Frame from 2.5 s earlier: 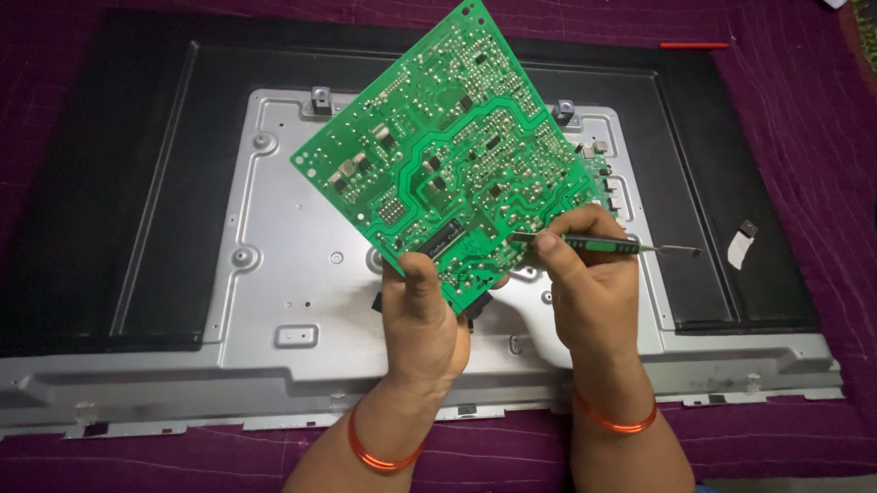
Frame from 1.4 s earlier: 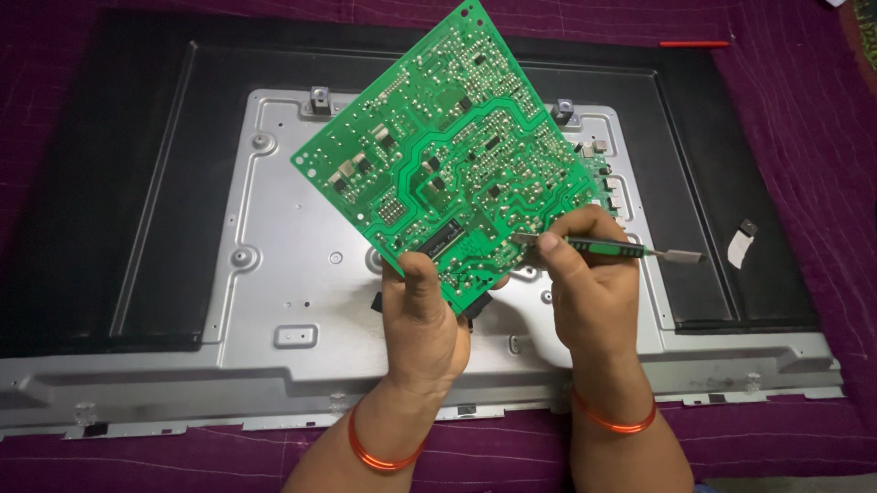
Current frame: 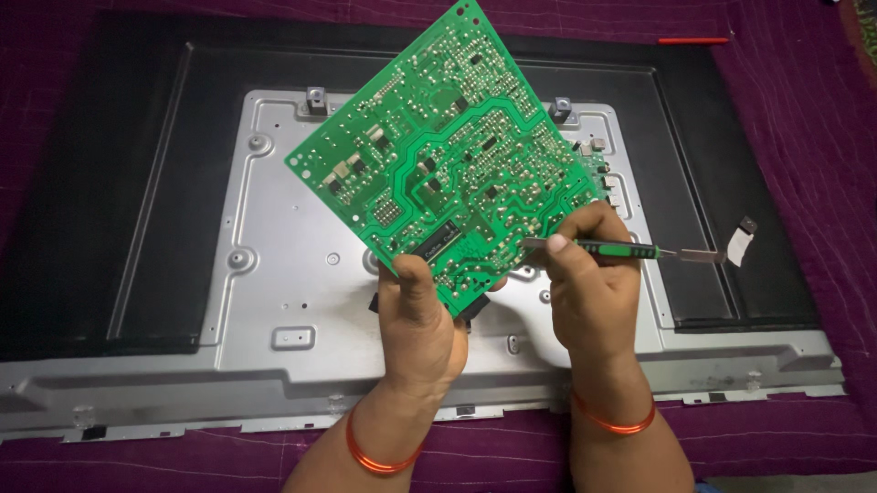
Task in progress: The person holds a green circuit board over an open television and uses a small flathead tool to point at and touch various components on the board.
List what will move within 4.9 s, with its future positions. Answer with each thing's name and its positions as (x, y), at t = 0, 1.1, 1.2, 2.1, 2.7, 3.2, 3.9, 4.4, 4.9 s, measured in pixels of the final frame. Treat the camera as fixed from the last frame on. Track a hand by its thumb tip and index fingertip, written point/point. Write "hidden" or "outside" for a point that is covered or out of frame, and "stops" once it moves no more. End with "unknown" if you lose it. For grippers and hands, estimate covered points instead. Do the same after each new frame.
right hand: (558, 239)/(564, 240) (555, 241)/(559, 239) (554, 237)/(558, 238) (559, 239)/(562, 242) (552, 240)/(556, 240) (561, 241)/(561, 238) (551, 248)/(557, 248) (540, 253)/(546, 251) (542, 256)/(547, 253)

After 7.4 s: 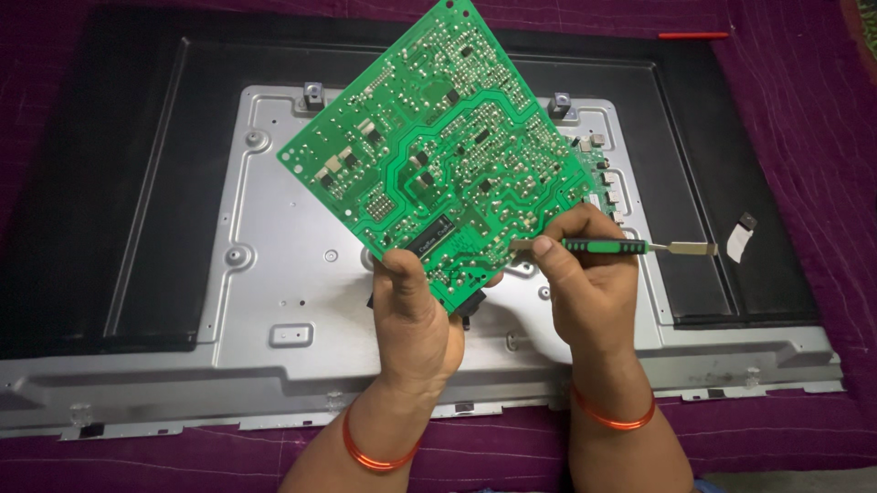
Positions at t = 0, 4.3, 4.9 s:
large green circuit board: (437, 153) (458, 201) (463, 185)
green-handled flat metal tool: (611, 246) (463, 291) (476, 289)
left hand: (392, 264)/(450, 210) (457, 249)/(456, 221) (466, 252)/(458, 213)
right hand: (541, 245)/(545, 245) (837, 398)/outside (451, 322)/(464, 284)

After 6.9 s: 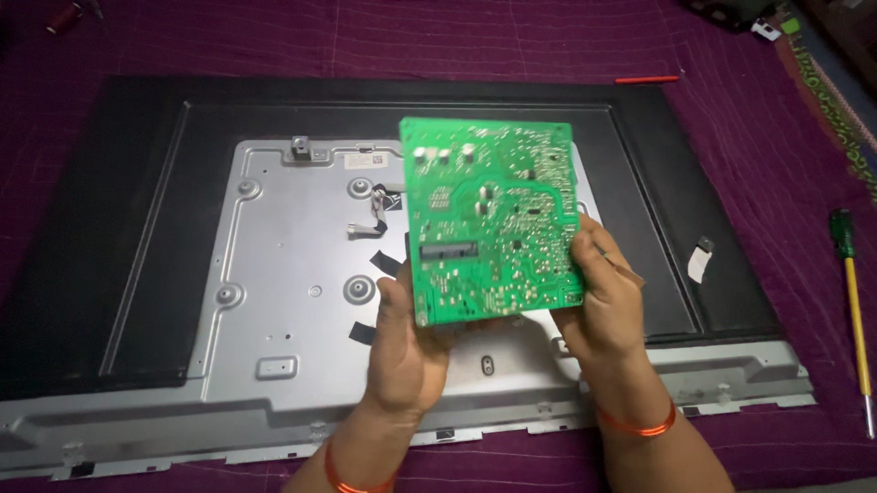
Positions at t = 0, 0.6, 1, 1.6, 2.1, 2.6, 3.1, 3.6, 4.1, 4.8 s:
large green circuit board: (493, 222) (487, 217) (483, 215) (472, 211) (478, 214) stops
green-handled flat metal tool: (607, 257) (605, 275) (636, 268) (562, 317) (570, 320) (570, 318) stops
left hand: (394, 288)/(449, 245) (478, 324)/(488, 294) (470, 317)/(477, 274) (465, 300)/(465, 264) (467, 307)/(471, 268) (472, 313)/(478, 279) (472, 313)/(478, 278) (474, 313)/(479, 280) (470, 311)/(473, 275) (471, 310)/(472, 271)
right hand: (585, 233)/(554, 211) (583, 254)/(561, 222) (657, 293)/(652, 222) (549, 318)/(525, 279) (525, 299)/(531, 288) (531, 302)/(533, 287) (532, 300)/(534, 288) (539, 300)/(537, 290) (535, 299)/(535, 292) (531, 300)/(529, 295)

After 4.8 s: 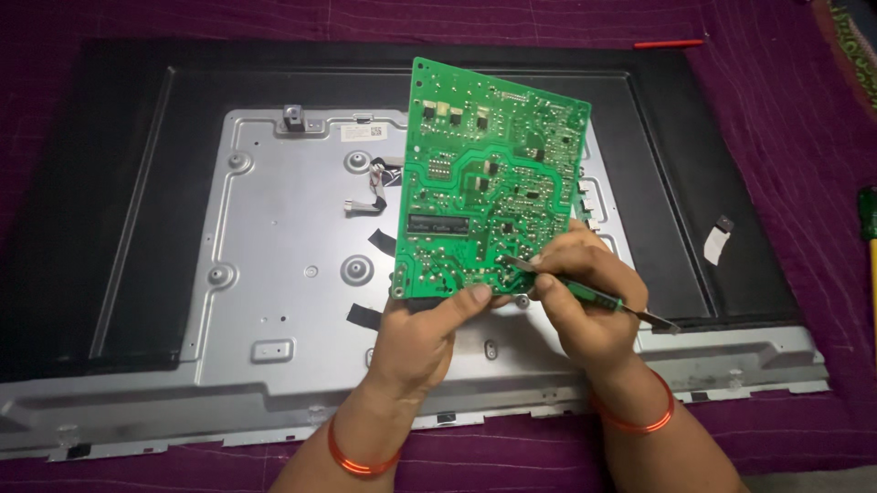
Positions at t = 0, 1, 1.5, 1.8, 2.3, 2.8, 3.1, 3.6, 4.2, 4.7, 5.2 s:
left hand: (481, 288)/(483, 249) (484, 289)/(486, 255) (485, 289)/(486, 251) (483, 287)/(482, 254) (475, 287)/(476, 252) (490, 300)/(479, 244) (489, 293)/(485, 255) (482, 292)/(477, 253) (466, 297)/(463, 268) (469, 299)/(466, 268) (473, 298)/(465, 253)

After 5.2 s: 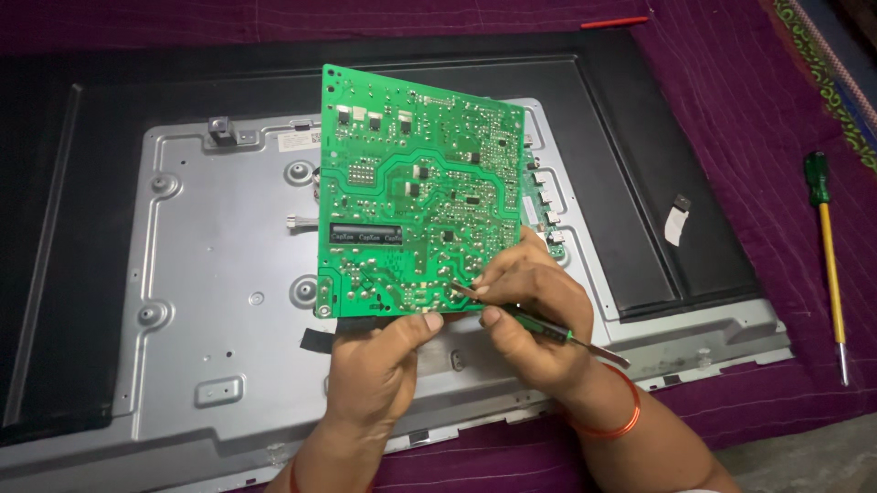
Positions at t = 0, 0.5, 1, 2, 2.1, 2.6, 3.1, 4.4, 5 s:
green-handled flat metal tool: (539, 325) (566, 303) (545, 323) (535, 319) stops
left hand: (427, 321)/(415, 272) (417, 318)/(400, 258) (417, 322)/(412, 265) (415, 322)/(416, 267) (415, 319)/(414, 263) (419, 318)/(411, 262) (422, 318)/(417, 267) (417, 313)/(413, 260) (418, 314)/(420, 266)
right hand: (486, 313)/(487, 303) (522, 303)/(519, 298) (493, 314)/(490, 307) (483, 310)/(481, 300) (482, 310)/(481, 302) (482, 311)/(481, 307) (481, 308)/(478, 299) (481, 316)/(482, 314) (490, 312)/(489, 303)

